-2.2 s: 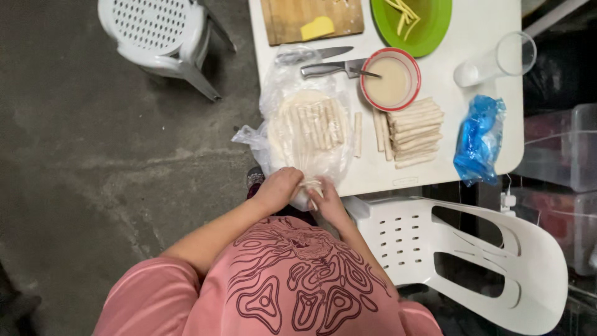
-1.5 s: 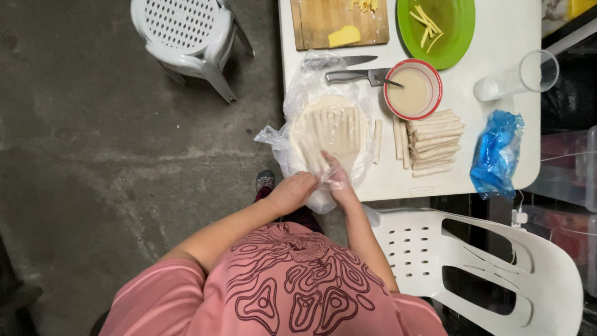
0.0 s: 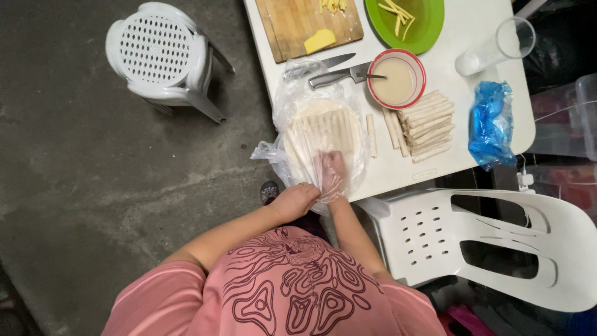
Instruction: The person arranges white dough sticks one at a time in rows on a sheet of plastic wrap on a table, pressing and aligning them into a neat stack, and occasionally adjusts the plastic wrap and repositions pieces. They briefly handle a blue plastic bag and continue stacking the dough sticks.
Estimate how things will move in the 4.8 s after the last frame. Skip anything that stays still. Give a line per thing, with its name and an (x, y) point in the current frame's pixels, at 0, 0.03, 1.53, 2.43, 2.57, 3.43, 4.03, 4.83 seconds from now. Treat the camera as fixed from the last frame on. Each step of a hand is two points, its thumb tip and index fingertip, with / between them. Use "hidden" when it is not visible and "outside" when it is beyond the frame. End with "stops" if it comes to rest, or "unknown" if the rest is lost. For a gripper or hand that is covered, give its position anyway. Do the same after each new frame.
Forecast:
small bunch of white dough sticks: (371, 135) (371, 135) (371, 135) (371, 135) (371, 135) (383, 129) (371, 196) (305, 146)
left hand: (316, 201)/(314, 198) (316, 201)/(314, 198) (303, 182)/(309, 153) (317, 189)/(324, 150) (319, 190)/(323, 152) (317, 189)/(319, 184) (314, 195)/(335, 169) (325, 204)/(349, 184)
right hand: (321, 155)/(324, 157) (322, 154)/(324, 158) (317, 165)/(317, 154) (386, 158)/(387, 154) (374, 140)/(379, 138) (374, 144)/(383, 138) (371, 216)/(376, 209) (305, 159)/(310, 152)

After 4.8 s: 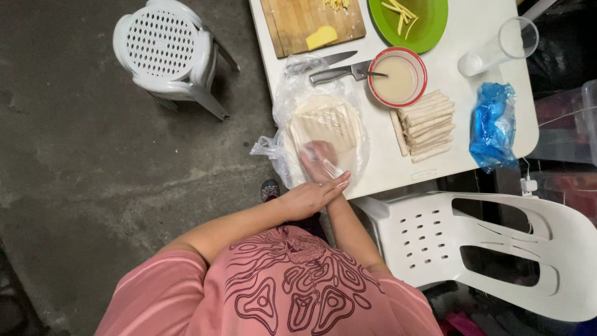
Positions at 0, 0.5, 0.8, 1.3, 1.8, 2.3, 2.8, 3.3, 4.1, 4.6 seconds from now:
clear plastic bag of dough sticks: (325, 133) (323, 131) (323, 130) (324, 133) (324, 137) (323, 136) (320, 136) (320, 133) (353, 124) (348, 129)
left hand: (320, 199)/(345, 180) (321, 200)/(345, 181) (317, 203)/(340, 186) (290, 192)/(317, 179) (309, 180)/(319, 164) (304, 174)/(311, 159) (291, 131)/(283, 142) (297, 126)/(289, 135) (348, 140)/(340, 113) (339, 142)/(332, 142)
right hand: (303, 155)/(309, 148) (310, 168)/(309, 157) (300, 162)/(302, 151) (354, 197)/(362, 196) (372, 177)/(367, 169) (350, 167)/(345, 158) (343, 121)/(353, 126) (316, 144)/(326, 124) (356, 127)/(352, 116) (349, 125)/(342, 118)

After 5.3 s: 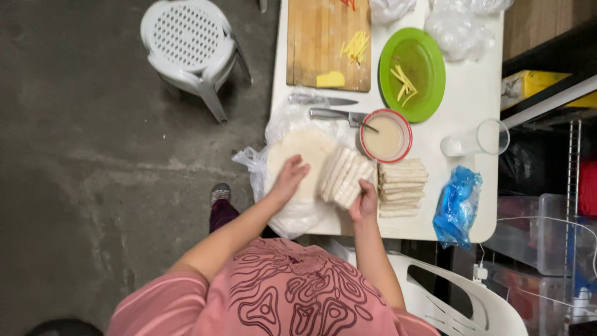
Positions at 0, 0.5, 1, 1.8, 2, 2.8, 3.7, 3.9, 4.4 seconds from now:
clear plastic bag of dough sticks: (346, 177) (266, 156) (232, 92) outside outside outside stops
left hand: (307, 167)/(300, 156) (246, 145)/(263, 146) (214, 83)/(224, 79) outside outside (256, 1)/outside (223, 117)/(225, 115) (287, 148)/(290, 146) (433, 238)/(435, 218)
right hand: (362, 181)/(355, 167) (299, 163)/(285, 148) (251, 98)/(256, 87) outside outside outside (395, 235)/(400, 239) (439, 246)/(440, 255) (467, 229)/(461, 232)

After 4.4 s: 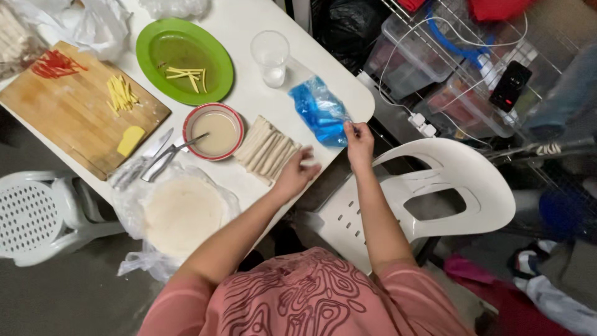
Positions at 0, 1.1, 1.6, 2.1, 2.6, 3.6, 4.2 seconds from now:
blue translucent plastic bag: (320, 112) (317, 190) (280, 232) (246, 234) (229, 229) (245, 211) (249, 206)
blue and silver packet: hidden hidden hidden hidden hidden (254, 210) (272, 184)
left hand: (320, 165)/(312, 146) (291, 202)/(295, 186) (267, 233)/(256, 233) (230, 248)/(223, 236) (219, 253)/(214, 236) (224, 255)/(208, 224) (200, 231)/(212, 221)
right hand: (346, 123)/(347, 129) (375, 188)/(377, 178) (290, 249)/(279, 240) (250, 235)/(244, 232) (226, 211)/(221, 211) (266, 193)/(258, 178) (294, 165)/(290, 155)

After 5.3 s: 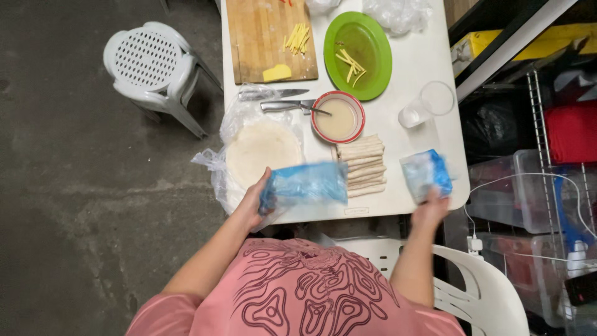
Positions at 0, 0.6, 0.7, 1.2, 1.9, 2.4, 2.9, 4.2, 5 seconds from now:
blue translucent plastic bag: (304, 187) (316, 189) (324, 171) (314, 119) outside outside outside stops
left hand: (267, 172)/(270, 187) (312, 197)/(314, 186) (306, 169)/(304, 158) (304, 130)/(311, 132) outside outside outside (296, 143)/(303, 143) (297, 121)/(301, 119)
right hand: (436, 187)/(445, 182) (322, 206)/(328, 181) (340, 179)/(345, 162) (315, 137)/(318, 129) (357, 149)/(362, 140) (358, 155)/(361, 147) (360, 158)/(363, 149) (431, 152)/(440, 157) outside

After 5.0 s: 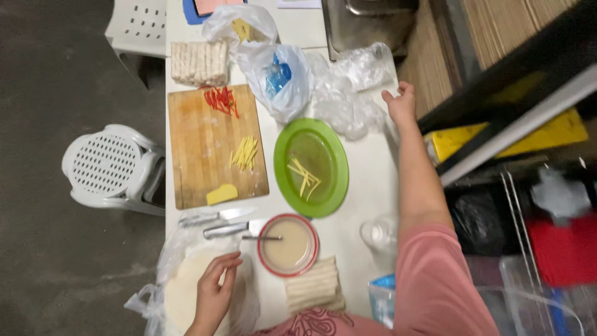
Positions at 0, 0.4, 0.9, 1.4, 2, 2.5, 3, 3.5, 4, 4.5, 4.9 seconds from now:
empty clear plastic bag: hidden hidden hidden hidden (357, 89) (387, 89) (420, 90) (332, 206) (181, 309) outside outside
crumpled bundle of clear plastic bags: (364, 67) (364, 67) (359, 79) (364, 84) (359, 75) (358, 82) (371, 81) stops
left hand: (234, 266)/(239, 262) (234, 259)/(239, 254) (315, 166)/(318, 155) (343, 95)/(346, 91) (356, 88)/(358, 78) (341, 96)/(343, 96) (387, 89)/(387, 70) (323, 150)/(319, 167) (129, 325)/(127, 322) outside outside
right hand: (380, 88)/(402, 76) (372, 75)/(401, 58) (364, 113)/(355, 112) (359, 105)/(366, 96) (358, 94)/(362, 91) (408, 88)/(411, 88) (451, 79)/(451, 79) (330, 189)/(334, 181) (222, 322)/(221, 302) outside outside

